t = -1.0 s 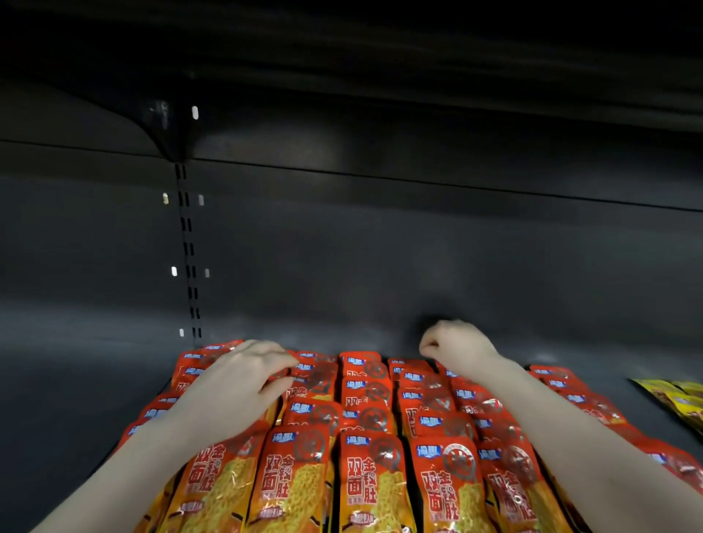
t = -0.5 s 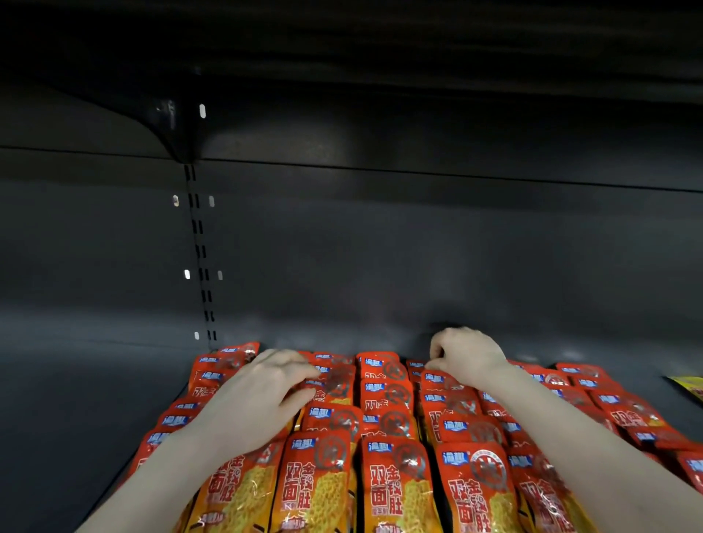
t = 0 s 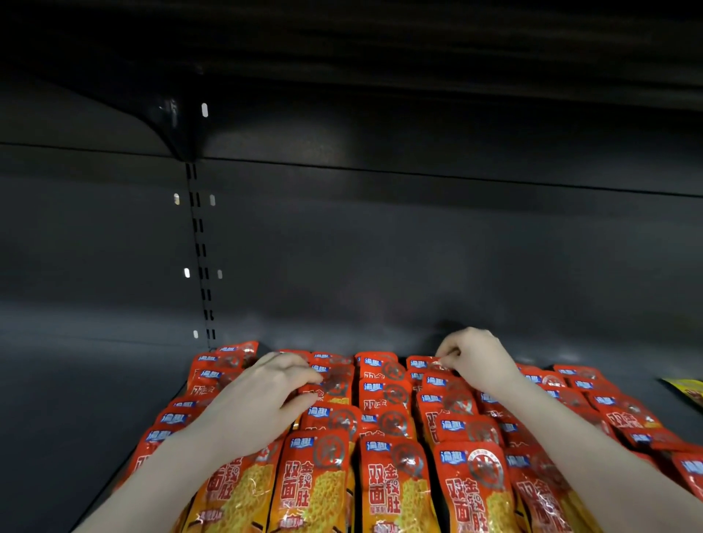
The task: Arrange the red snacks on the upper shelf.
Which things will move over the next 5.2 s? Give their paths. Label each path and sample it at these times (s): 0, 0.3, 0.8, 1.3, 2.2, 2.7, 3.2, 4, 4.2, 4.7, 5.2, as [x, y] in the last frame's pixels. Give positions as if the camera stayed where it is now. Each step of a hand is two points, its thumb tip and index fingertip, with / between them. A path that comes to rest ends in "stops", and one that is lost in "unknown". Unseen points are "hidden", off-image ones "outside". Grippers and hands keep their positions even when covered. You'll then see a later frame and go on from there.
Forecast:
left hand: [322, 381]/[334, 360] [320, 383]/[332, 363] [318, 382]/[331, 363] [315, 383]/[330, 363] [283, 367]/[301, 364] [239, 362]/[256, 358] [197, 397]/[208, 399] [195, 350]/[201, 359] [202, 346]/[211, 354] [208, 342]/[218, 338] [225, 348]/[229, 340]
right hand: [446, 354]/[437, 358] [444, 345]/[438, 348] [384, 354]/[373, 350] [392, 350]/[367, 351] [332, 392]/[335, 397] [303, 439]/[321, 426] [291, 473]/[315, 431] [304, 345]/[301, 354] [302, 339]/[298, 349] [301, 343]/[299, 348] [290, 352]/[290, 354]

